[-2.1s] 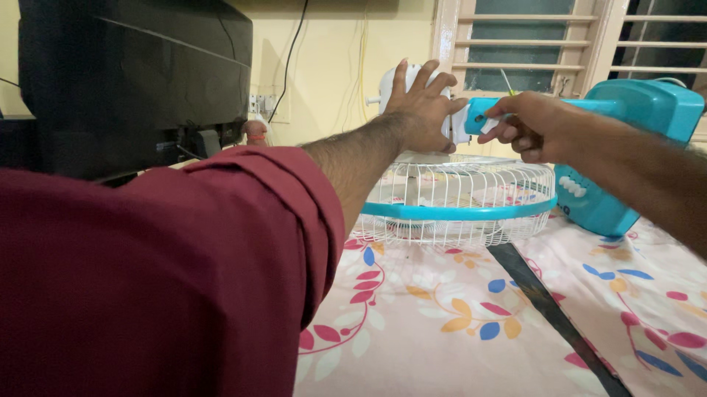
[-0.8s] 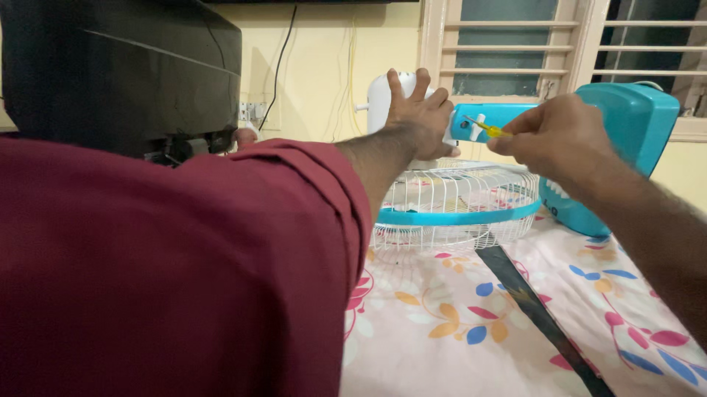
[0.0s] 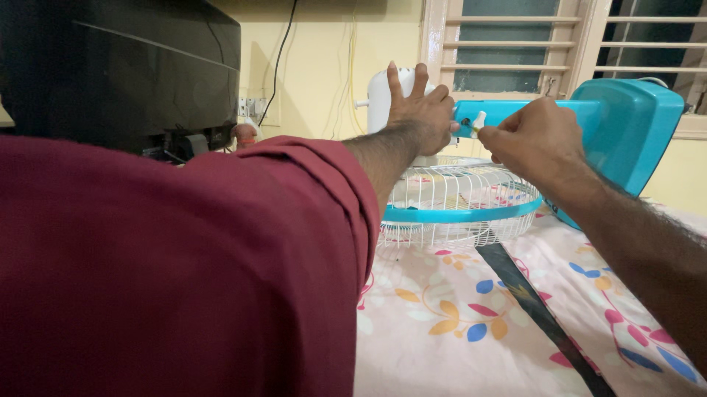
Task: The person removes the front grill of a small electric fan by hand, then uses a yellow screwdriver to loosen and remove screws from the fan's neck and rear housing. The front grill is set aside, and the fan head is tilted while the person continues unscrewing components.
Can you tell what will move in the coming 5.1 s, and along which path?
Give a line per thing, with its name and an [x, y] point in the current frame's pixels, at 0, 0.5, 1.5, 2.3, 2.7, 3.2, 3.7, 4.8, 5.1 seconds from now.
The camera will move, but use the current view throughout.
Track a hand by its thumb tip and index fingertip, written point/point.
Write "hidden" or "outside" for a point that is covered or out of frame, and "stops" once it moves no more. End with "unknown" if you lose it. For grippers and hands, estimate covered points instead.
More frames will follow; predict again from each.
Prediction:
yellow screwdriver: [477, 130] [477, 130] [475, 129] [493, 134] [495, 132] [651, 113] [688, 95] [681, 74] [671, 78]
left hand: [453, 128]/[443, 107] [453, 128]/[445, 107] [452, 130]/[446, 111] [460, 129]/[449, 120] [466, 123]/[448, 114] [464, 121]/[446, 118] [457, 131]/[445, 121] [443, 158]/[459, 108] [443, 160]/[465, 114]
right hand: [486, 137]/[498, 147] [485, 138]/[498, 147] [479, 127]/[479, 148] [477, 140]/[496, 134] [496, 147]/[501, 134] [598, 122]/[624, 143] [596, 138]/[654, 116] [604, 149]/[651, 108] [601, 151]/[643, 120]

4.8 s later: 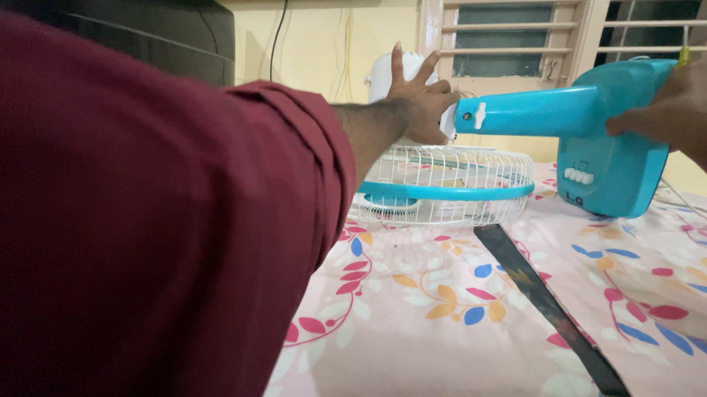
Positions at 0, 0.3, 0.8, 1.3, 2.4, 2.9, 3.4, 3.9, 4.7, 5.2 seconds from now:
yellow screwdriver: [684, 55] [673, 60] [689, 71] [572, 82] [592, 116] [594, 107] [591, 113] [598, 109] [602, 97] [606, 104]
left hand: [440, 147]/[456, 97] [439, 150]/[462, 103] [441, 146]/[464, 96] [442, 141]/[462, 97] [364, 79]/[365, 85] [363, 81]/[364, 100] [361, 86]/[360, 104] [365, 74]/[363, 97] [415, 134]/[388, 109] [460, 113]/[449, 61]
right hand: [604, 135]/[652, 92] [602, 137]/[644, 104] [608, 142]/[635, 115] [539, 95]/[541, 106] [540, 103]/[537, 123] [544, 97]/[541, 118] [540, 94]/[541, 105] [542, 92]/[544, 109] [546, 79]/[546, 103] [510, 112]/[523, 118]

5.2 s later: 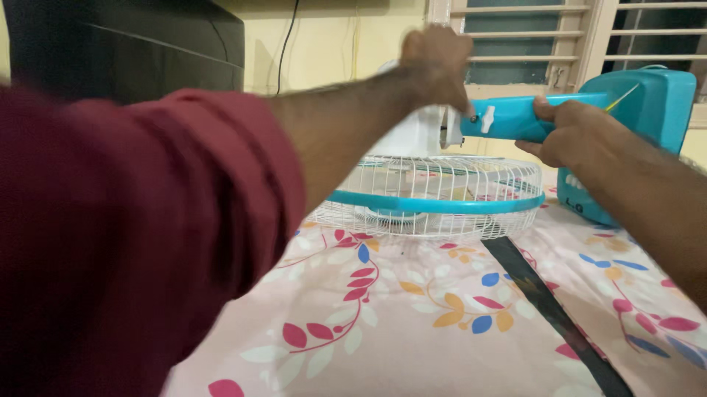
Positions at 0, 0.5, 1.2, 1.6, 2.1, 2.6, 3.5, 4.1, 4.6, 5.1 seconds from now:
yellow screwdriver: [611, 107] [556, 99] [522, 142] [531, 121] [532, 116] [487, 123] [471, 137] [471, 137] [472, 138] [562, 137]
left hand: [464, 117]/[452, 66] [453, 132]/[452, 116] [455, 155]/[451, 124] [466, 133]/[461, 104] [464, 129]/[458, 110] [465, 116]/[456, 110] [463, 121]/[452, 103] [467, 118]/[450, 104] [468, 121]/[453, 103] [465, 115]/[449, 97]
right hand: [514, 116]/[527, 122] [523, 90]/[534, 111] [515, 119]/[509, 139] [535, 91]/[526, 107] [535, 85]/[527, 103] [494, 130]/[508, 143] [478, 146]/[494, 145] [482, 143]/[494, 142] [479, 145]/[498, 143] [536, 145]/[540, 153]

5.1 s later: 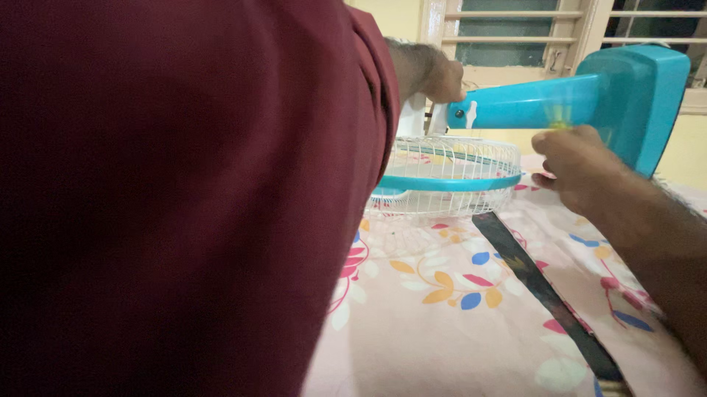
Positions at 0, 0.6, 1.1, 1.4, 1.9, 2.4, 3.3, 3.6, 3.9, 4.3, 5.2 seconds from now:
yellow screwdriver: [560, 119] [589, 41] [577, 13] [581, 20] [588, 31] [595, 42] [588, 86] [586, 80] [584, 73] [582, 65] [604, 67]
left hand: [463, 97]/[448, 78] [430, 107]/[455, 61] [436, 104]/[452, 70] [433, 99]/[449, 76] [430, 106]/[461, 51] [434, 129]/[476, 87] [433, 136]/[491, 89] [440, 138]/[439, 86] [431, 142]/[420, 97] [436, 139]/[444, 101] [435, 136]/[437, 99]
right hand: [533, 128]/[537, 136] [536, 56]/[572, 58] [530, 36]/[563, 23] [521, 31]/[541, 20] [514, 28]/[534, 14] [539, 70]/[555, 72] [555, 71]/[555, 99] [546, 38]/[546, 64] [545, 37]/[543, 68] [551, 53]/[546, 88] [577, 60]/[551, 99]

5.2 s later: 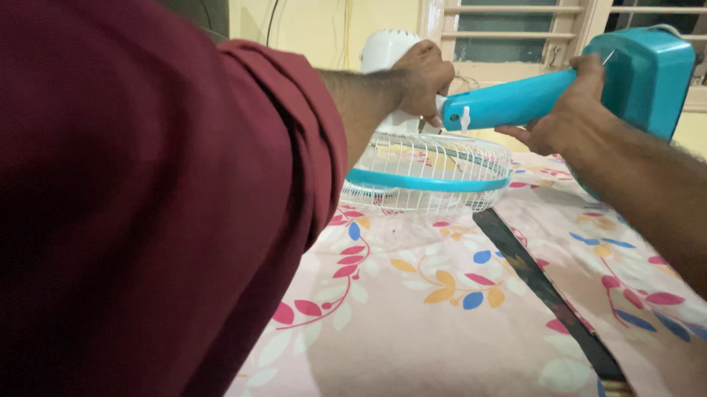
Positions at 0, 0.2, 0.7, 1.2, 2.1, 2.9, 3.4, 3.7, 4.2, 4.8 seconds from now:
yellow screwdriver: [604, 62] [607, 48] [604, 30] [602, 12] [474, 120] [462, 117] [460, 114] [453, 111] [458, 112] [465, 109]
left hand: [434, 131]/[437, 94] [434, 126]/[439, 87] [438, 139]/[439, 77] [448, 121]/[440, 85] [450, 105]/[446, 83] [450, 107]/[448, 87] [447, 103]/[444, 85] stops
right hand: [578, 55]/[551, 95] [583, 38]/[550, 73] outside/[565, 30] [574, 15]/[558, 62] [479, 132]/[495, 137] [470, 125]/[484, 133] [460, 127]/[479, 133] [459, 117]/[485, 128] [460, 119]/[483, 132] [470, 118]/[468, 115]

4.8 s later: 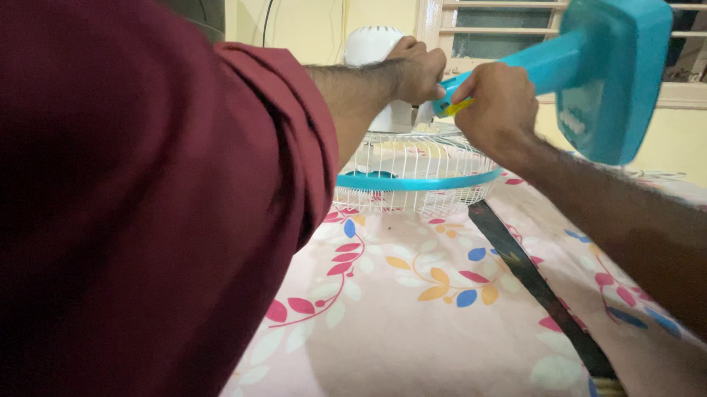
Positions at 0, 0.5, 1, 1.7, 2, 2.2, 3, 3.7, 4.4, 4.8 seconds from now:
yellow screwdriver: [458, 107] [471, 110] [473, 118] [468, 118] [453, 109] [453, 110] [453, 112] hidden hidden [451, 102]
right hand: [463, 116]/[461, 113] [488, 114]/[496, 118] [492, 122]/[493, 124] [468, 120]/[493, 119] [461, 119]/[481, 127] [461, 119]/[479, 126] [453, 125]/[473, 120] [443, 102]/[469, 109] [448, 105]/[467, 108] [455, 113]/[466, 94]

